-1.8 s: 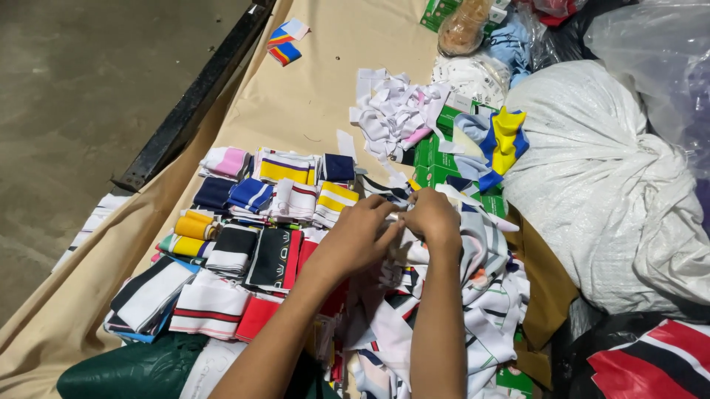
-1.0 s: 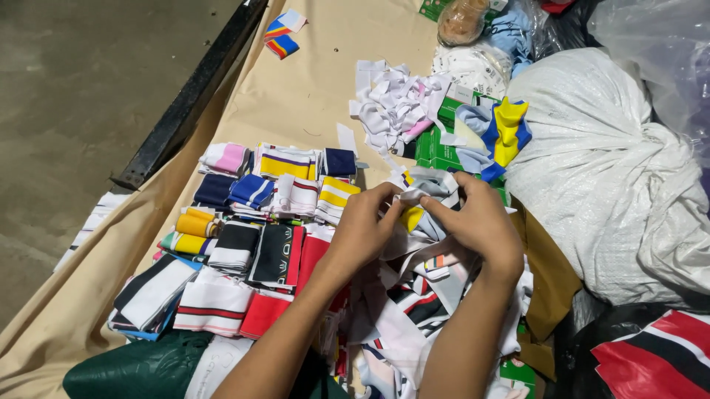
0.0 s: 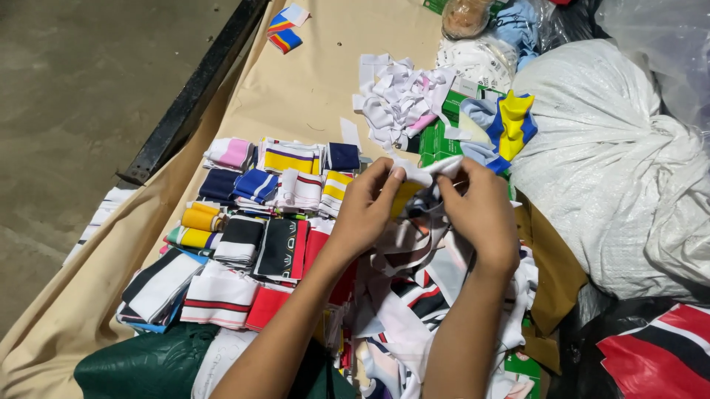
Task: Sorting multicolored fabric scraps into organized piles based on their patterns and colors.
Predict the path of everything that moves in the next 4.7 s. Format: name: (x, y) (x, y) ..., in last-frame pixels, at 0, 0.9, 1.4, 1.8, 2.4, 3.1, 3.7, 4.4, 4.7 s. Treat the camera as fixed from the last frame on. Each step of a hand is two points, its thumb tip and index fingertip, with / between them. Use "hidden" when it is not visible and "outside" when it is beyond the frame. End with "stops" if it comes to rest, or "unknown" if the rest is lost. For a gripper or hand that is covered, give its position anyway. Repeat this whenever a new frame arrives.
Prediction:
white fabric strip with yellow and purple stripes: (408, 186) (446, 145) (465, 153) (479, 194) (398, 194) (410, 178) (417, 163) (376, 215) (406, 186)
left hand: (397, 172)/(406, 179) (402, 190)/(408, 175) (399, 192)/(404, 160) (368, 204)/(382, 179) (377, 168)/(380, 163) (380, 157)/(404, 186) (367, 147)/(384, 181) (336, 137)/(349, 116) (366, 135)/(408, 156)
right hand: (440, 181)/(442, 176) (461, 140)/(450, 133) (507, 139)/(480, 133) (573, 195)/(513, 184) (394, 178)/(394, 194) (412, 158)/(412, 186) (442, 152)/(429, 169) (415, 225)/(415, 239) (420, 168)/(416, 170)

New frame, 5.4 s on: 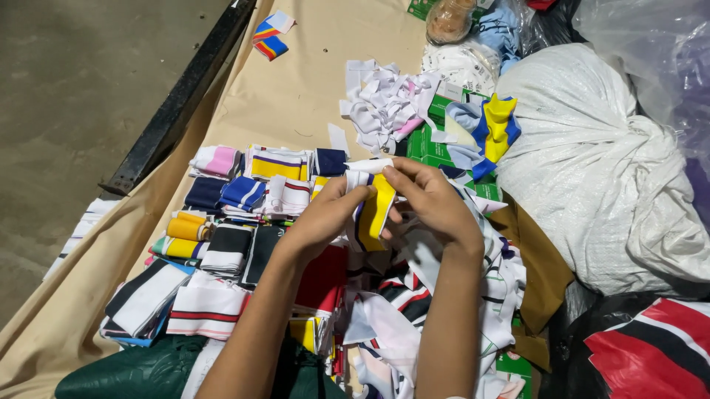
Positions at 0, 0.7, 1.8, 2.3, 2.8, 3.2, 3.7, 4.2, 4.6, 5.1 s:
white fabric strip with yellow and purple stripes: (373, 208) (371, 219) (370, 215) (367, 210) (364, 209) (348, 196) (297, 188) (279, 175) (271, 173) (359, 177)
left hand: (382, 189)/(393, 203) (354, 153)/(379, 151) (349, 159)/(372, 171) (355, 154)/(376, 153) (350, 152)/(369, 146) (313, 138)/(344, 134) (212, 135)/(235, 119) (149, 150)/(170, 130) (137, 155)/(162, 136) (347, 150)/(364, 137)
right hand: (382, 173)/(366, 178) (366, 184)/(359, 188) (367, 178)/(367, 168) (372, 167)/(377, 163) (371, 162)/(379, 162) (348, 188)/(345, 178) (351, 230)/(353, 232) (365, 184)/(369, 194) (368, 181)/(371, 195) (368, 167)/(366, 181)

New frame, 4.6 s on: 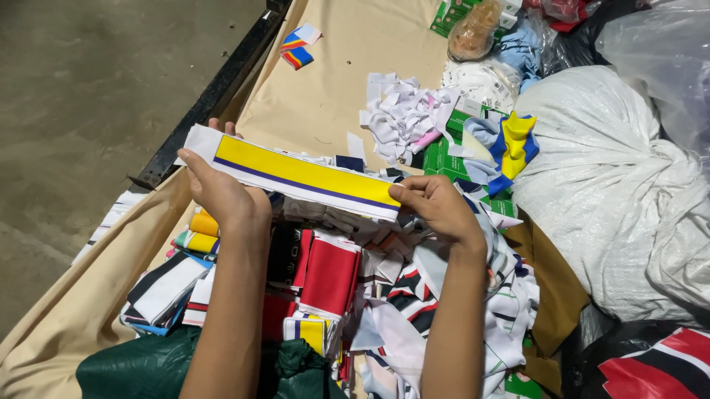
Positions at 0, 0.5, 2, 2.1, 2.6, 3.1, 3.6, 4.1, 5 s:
white fabric strip with yellow and purple stripes: (297, 175) (381, 183) (390, 187) (388, 193) (387, 201) (383, 199) (359, 188) (355, 186) (369, 169)
left hand: (178, 151)/(200, 135) (372, 156)/(389, 146) (373, 167)/(413, 144) (405, 188)/(414, 157) (413, 229)/(407, 220) (380, 182)/(389, 185) (352, 162)/(372, 162) (351, 161)/(367, 167) (386, 187)/(376, 175)
right hand: (388, 188)/(390, 202) (390, 175)/(387, 188) (401, 187)/(400, 188) (398, 199)/(398, 197) (410, 179)/(402, 172) (411, 175)/(404, 164) (377, 186)/(369, 180) (364, 198)/(362, 195) (385, 174)/(387, 164)

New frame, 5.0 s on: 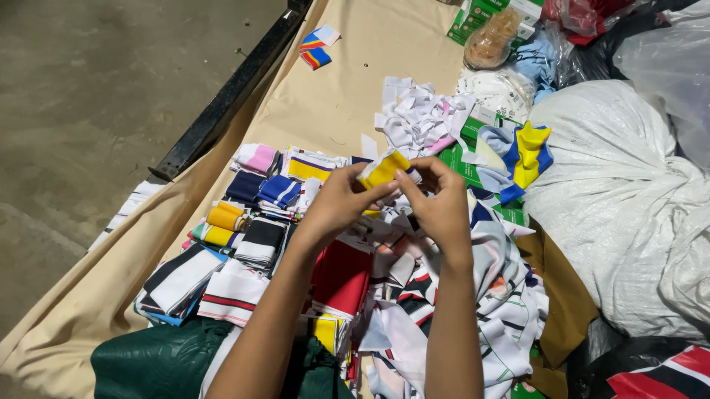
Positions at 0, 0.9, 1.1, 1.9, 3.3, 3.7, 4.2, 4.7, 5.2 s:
white fabric strip with yellow and purple stripes: (384, 171) (298, 162) (273, 161) (280, 188) (286, 202) stops
left hand: (401, 189)/(390, 177) (297, 162)/(297, 154) (270, 159)/(269, 153) (279, 177)/(285, 181) (415, 265)/(411, 253) (423, 264)/(423, 260) (446, 236)/(431, 203) (427, 279)/(424, 273) (428, 288)/(407, 302)
right hand: (401, 176)/(403, 167) (333, 198)/(331, 196) (340, 191)/(337, 189) (343, 192)/(339, 189) (445, 241)/(446, 225) (449, 219)/(452, 204) (448, 198)/(441, 196) (427, 205)/(435, 198) (391, 240)/(410, 206)

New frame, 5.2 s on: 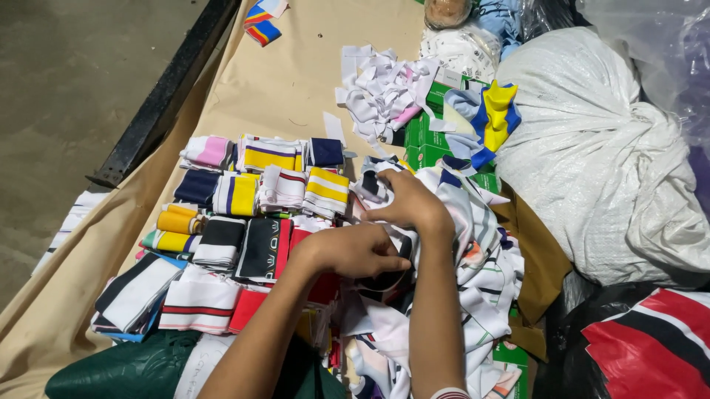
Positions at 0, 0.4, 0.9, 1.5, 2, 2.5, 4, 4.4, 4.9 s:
pale pink fabric strip with orange and teal stripes: hidden (394, 201) (402, 171) (399, 165) (402, 194) (421, 190) (245, 259) (401, 169) (324, 146)
left hand: (401, 262)/(382, 279) (393, 217)/(388, 201) (394, 188)/(399, 165) (388, 169)/(391, 153) (385, 157)/(394, 174) (397, 172)/(403, 198) unknown
right hand: (363, 217)/(380, 178) (410, 203)/(413, 183) (411, 183)/(417, 187) (422, 184)/(428, 181) (431, 201)/(432, 174) (446, 144)/(426, 126) (423, 196)/(408, 196) (407, 170)/(398, 143) (356, 194)/(356, 159)

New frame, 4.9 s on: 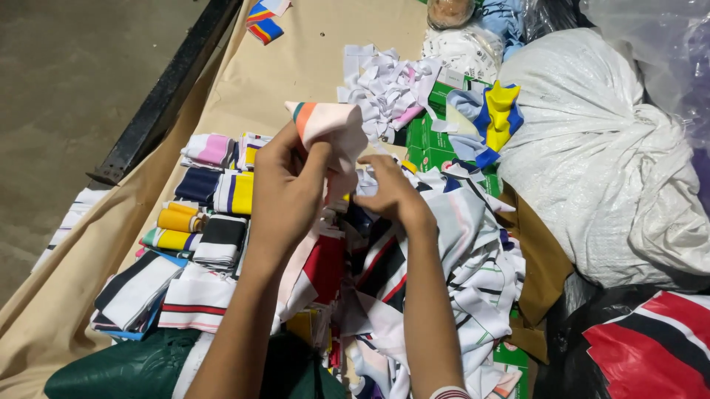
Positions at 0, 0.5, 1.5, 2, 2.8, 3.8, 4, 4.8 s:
pale pink fabric strip with orange and teal stripes: (330, 150) (356, 161) (362, 165) (383, 176) (370, 174) (324, 159) (324, 165) (390, 160)
left hand: (322, 151)/(340, 148) (351, 167)/(355, 170) (367, 167)/(361, 122) (388, 177)/(370, 165) (376, 179)/(346, 111) (333, 147)/(325, 125) (336, 147)/(314, 139) (387, 177)/(390, 179)
right hand: (359, 197)/(360, 162) (392, 213)/(396, 191) (450, 122)/(386, 141) (404, 142)/(384, 129) (400, 148)/(405, 137) (352, 185)/(356, 179) (342, 197)/(342, 178) (420, 138)/(406, 143)

